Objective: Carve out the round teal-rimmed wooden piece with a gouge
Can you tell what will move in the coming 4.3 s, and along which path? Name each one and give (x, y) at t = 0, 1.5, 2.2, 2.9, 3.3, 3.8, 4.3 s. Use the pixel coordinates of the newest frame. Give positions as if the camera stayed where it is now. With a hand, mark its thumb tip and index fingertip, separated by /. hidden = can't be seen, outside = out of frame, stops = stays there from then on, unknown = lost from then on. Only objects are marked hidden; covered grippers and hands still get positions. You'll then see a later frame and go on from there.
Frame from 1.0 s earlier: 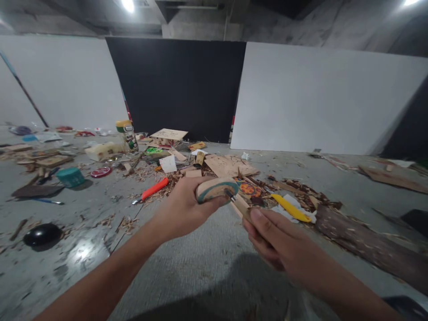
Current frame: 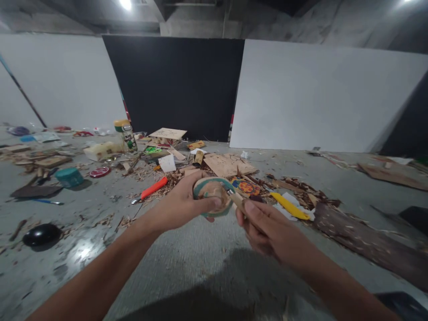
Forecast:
round teal-rimmed wooden piece: (213, 195) (215, 194) (214, 191) (215, 187) (216, 186) (217, 188) (216, 191)
left hand: (226, 203)/(220, 192) (222, 201)/(224, 192) (222, 198)/(220, 189) (219, 197)/(228, 190) (223, 194)/(227, 191) (223, 195)/(229, 194) (221, 197)/(213, 206)
right hand: (241, 200)/(238, 226) (237, 210)/(242, 227) (246, 203)/(243, 222) (243, 202)/(245, 229) (244, 201)/(246, 231) (242, 202)/(246, 230) (242, 204)/(244, 227)

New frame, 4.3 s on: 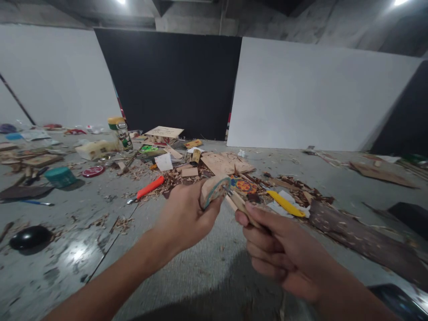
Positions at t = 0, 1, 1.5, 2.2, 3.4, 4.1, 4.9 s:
wooden-handled gouge: (243, 207) (243, 203) (240, 204) (240, 204) (238, 204) (239, 202) (254, 202)
left hand: (220, 196)/(212, 206) (224, 195)/(224, 195) (217, 195)/(226, 179) (214, 194)/(216, 174) (212, 197)/(214, 183) (219, 197)/(218, 195) (221, 195)/(224, 189)
right hand: (241, 203)/(243, 226) (247, 205)/(241, 225) (243, 210)/(241, 228) (240, 209)/(241, 228) (235, 208)/(238, 231) (237, 212)/(243, 227) (250, 201)/(258, 222)

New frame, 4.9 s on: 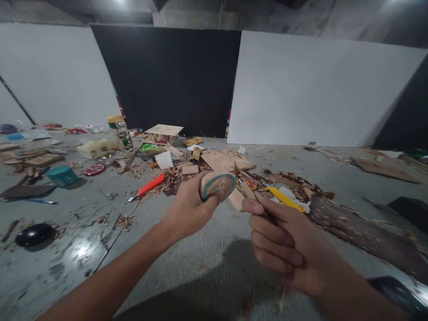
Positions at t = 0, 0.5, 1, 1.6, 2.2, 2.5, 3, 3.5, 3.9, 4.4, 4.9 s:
round teal-rimmed wooden piece: (218, 186) (215, 187) (219, 185) (223, 182) (222, 183) (220, 183) (221, 179) (224, 181) (223, 178) (219, 181) (220, 180)
wooden-handled gouge: (253, 198) (245, 205) (245, 205) (245, 208) (244, 207) (241, 203) (244, 207) (247, 204) (250, 205) (244, 205) (245, 206)
left hand: (221, 191)/(223, 186) (219, 196)/(221, 170) (224, 189)/(219, 175) (231, 193)/(234, 179) (222, 193)/(230, 174) (226, 193)/(233, 178) (225, 188)/(226, 176) (225, 188)/(222, 178) (224, 186)/(233, 174) (229, 189)/(234, 182) (229, 189)/(236, 175)
right hand: (249, 197)/(257, 217) (242, 200)/(243, 224) (241, 201)/(242, 223) (242, 202)/(246, 233) (241, 203)/(245, 233) (236, 204)/(239, 231) (244, 204)/(244, 229) (245, 200)/(249, 224) (246, 199)/(250, 224) (243, 206)/(241, 231) (243, 206)/(242, 231)

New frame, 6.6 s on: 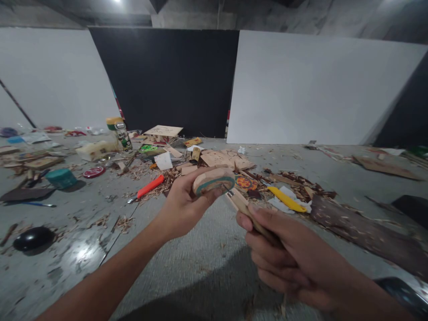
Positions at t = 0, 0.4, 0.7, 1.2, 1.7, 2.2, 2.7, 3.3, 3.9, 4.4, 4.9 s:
round teal-rimmed wooden piece: (214, 182) (216, 183) (215, 183) (217, 184) (216, 183) (216, 185) (214, 189) (212, 190) (214, 187) (215, 190) (218, 194)
wooden-handled gouge: (245, 208) (242, 209) (243, 208) (246, 206) (244, 205) (242, 201) (244, 199) (238, 198) (241, 207) (243, 210) (251, 198)
left hand: (225, 189)/(230, 178) (224, 190)/(229, 178) (225, 190)/(228, 176) (226, 190)/(229, 178) (227, 189)/(228, 180) (228, 189)/(228, 184) (225, 193)/(225, 189) (223, 196)/(218, 201) (222, 193)/(229, 177) (222, 196)/(224, 189) (220, 186)/(224, 184)
right hand: (244, 204)/(249, 230) (240, 202)/(242, 227) (236, 203)/(237, 228) (244, 205)/(255, 228) (242, 202)/(249, 229) (237, 204)/(246, 223) (239, 206)/(245, 216) (234, 206)/(243, 224) (238, 200)/(243, 231) (239, 201)/(236, 228) (241, 202)/(245, 208)

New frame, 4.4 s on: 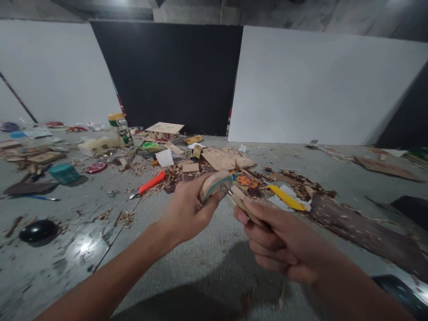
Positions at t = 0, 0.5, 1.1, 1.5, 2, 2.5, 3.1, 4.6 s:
round teal-rimmed wooden piece: (216, 186) (219, 190) (230, 195) (231, 201) (216, 196) (212, 206) (205, 203) (205, 204)
wooden-handled gouge: (243, 206) (251, 194) (250, 183) (252, 183) (257, 190) (238, 224) (225, 224) (231, 222)
left hand: (222, 193)/(225, 186) (221, 182)/(224, 181) (230, 200)/(228, 173) (223, 202)/(233, 176) (204, 171)/(225, 177) (211, 176)/(227, 192) (207, 181)/(218, 189) (206, 181)/(217, 198)
right hand: (239, 197)/(236, 223) (241, 198)/(245, 205) (243, 188)/(245, 196) (245, 187)/(248, 198) (254, 196)/(241, 189) (242, 233)/(224, 219) (224, 226)/(219, 247) (245, 232)/(216, 213)

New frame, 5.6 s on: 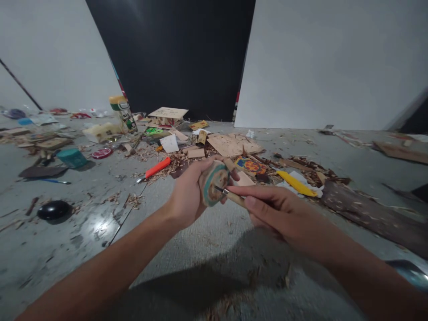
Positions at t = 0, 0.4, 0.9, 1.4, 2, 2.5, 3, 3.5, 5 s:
round teal-rimmed wooden piece: (215, 183) (213, 182) (205, 179) (206, 184) (197, 176) (199, 178) (200, 182) (201, 180) (200, 174)
wooden-handled gouge: (239, 200) (242, 207) (237, 213) (234, 214) (234, 205) (237, 209) (233, 212) (231, 206) (231, 205)
left hand: (212, 160)/(233, 165) (206, 159)/(234, 157) (199, 162)/(213, 168) (212, 167)/(230, 170) (190, 157)/(214, 153) (185, 162)/(215, 166) (197, 167)/(220, 168) (192, 160)/(215, 158) (188, 153)/(212, 155)
right hand: (242, 199)/(221, 192) (257, 214)/(228, 200) (253, 219)/(222, 204) (245, 217)/(217, 205) (238, 204)/(218, 196) (246, 213)/(219, 199) (240, 218)/(214, 200) (232, 207)/(212, 198) (236, 197)/(219, 195)

